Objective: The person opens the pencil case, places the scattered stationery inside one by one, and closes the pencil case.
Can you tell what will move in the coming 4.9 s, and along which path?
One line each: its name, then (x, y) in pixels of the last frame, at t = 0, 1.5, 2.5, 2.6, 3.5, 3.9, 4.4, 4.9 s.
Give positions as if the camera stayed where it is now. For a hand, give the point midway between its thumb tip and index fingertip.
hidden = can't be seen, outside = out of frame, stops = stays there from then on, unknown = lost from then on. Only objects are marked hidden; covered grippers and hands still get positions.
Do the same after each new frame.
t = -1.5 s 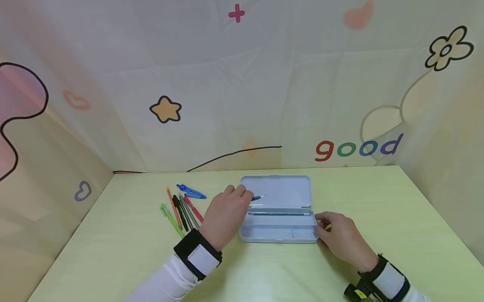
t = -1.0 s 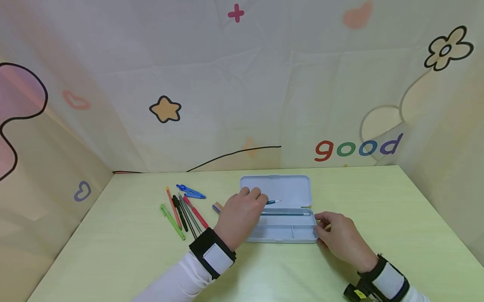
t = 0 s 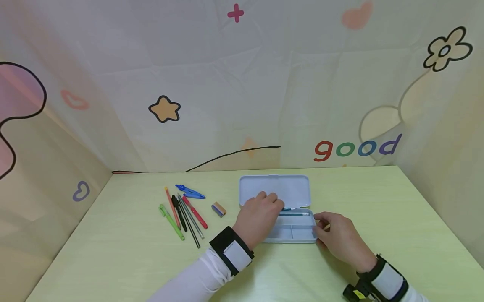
teal pencil: (287, 209) (298, 215) (300, 217) (300, 217) (298, 217) (284, 217) stops
left hand: (277, 206) (290, 210) (292, 211) (292, 210) (291, 210) (289, 211) (277, 207) (260, 204)

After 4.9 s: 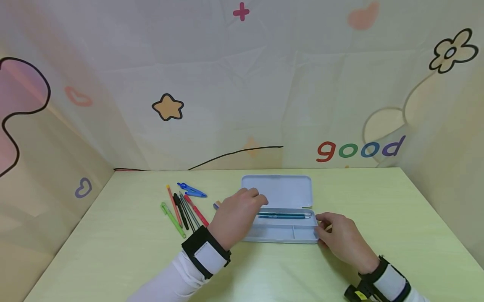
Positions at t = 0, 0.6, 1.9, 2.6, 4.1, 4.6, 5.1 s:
light green pen: (173, 220) (173, 220) (177, 226) (177, 227) (181, 229) (187, 226) (194, 221)
left hand: (262, 204) (238, 205) (183, 216) (183, 219) (185, 223) (189, 222) (197, 218)

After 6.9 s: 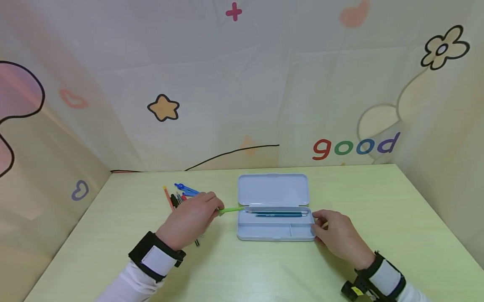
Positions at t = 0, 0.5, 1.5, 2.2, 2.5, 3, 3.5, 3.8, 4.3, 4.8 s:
light green pen: (227, 211) (237, 209) (260, 208) (271, 209) (274, 210) (280, 210) (286, 212) (289, 213) (293, 216) (293, 216)
left hand: (225, 209) (236, 206) (256, 206) (265, 207) (269, 207) (274, 208) (280, 208) (282, 208) (285, 211) (286, 212)

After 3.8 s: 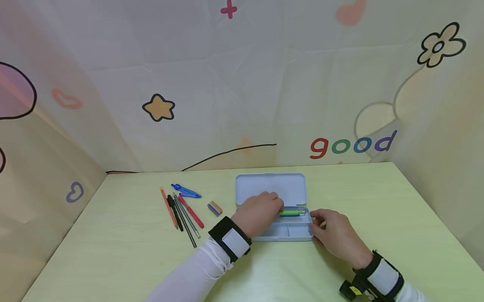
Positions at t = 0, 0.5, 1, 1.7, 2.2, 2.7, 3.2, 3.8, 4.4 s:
left hand: (280, 208) (282, 211) (283, 212) (283, 212) (283, 212) (281, 210) (268, 206) (240, 193) (197, 181)

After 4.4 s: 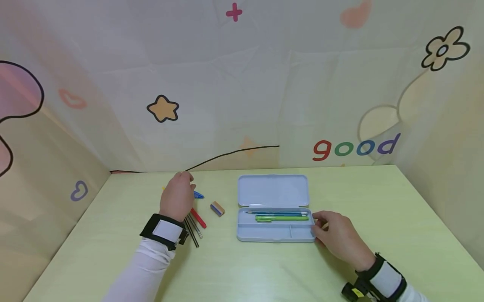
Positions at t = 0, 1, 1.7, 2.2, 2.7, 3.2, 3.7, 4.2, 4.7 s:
orange pencil with yellow tip: hidden (174, 222) (172, 224) (170, 228) (163, 188) (168, 185) (178, 180) (190, 179) (205, 179)
left hand: (200, 181) (174, 190) (174, 199) (173, 199) (170, 196) (176, 194) (183, 191) (195, 186) (208, 186)

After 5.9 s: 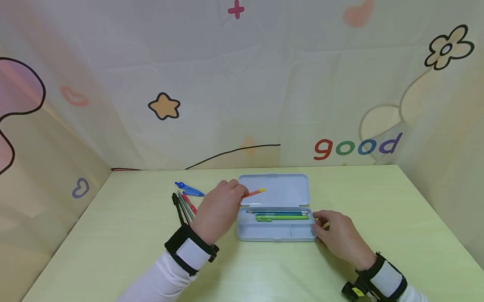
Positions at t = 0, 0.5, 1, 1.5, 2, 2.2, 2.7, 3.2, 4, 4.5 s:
orange pencil with yellow tip: (252, 194) (265, 199) (274, 203) (283, 206) (289, 208) (290, 209) (293, 212) (296, 216) (297, 219) (297, 220)
left hand: (247, 196) (257, 200) (266, 204) (274, 206) (279, 207) (281, 208) (284, 210) (287, 212) stops

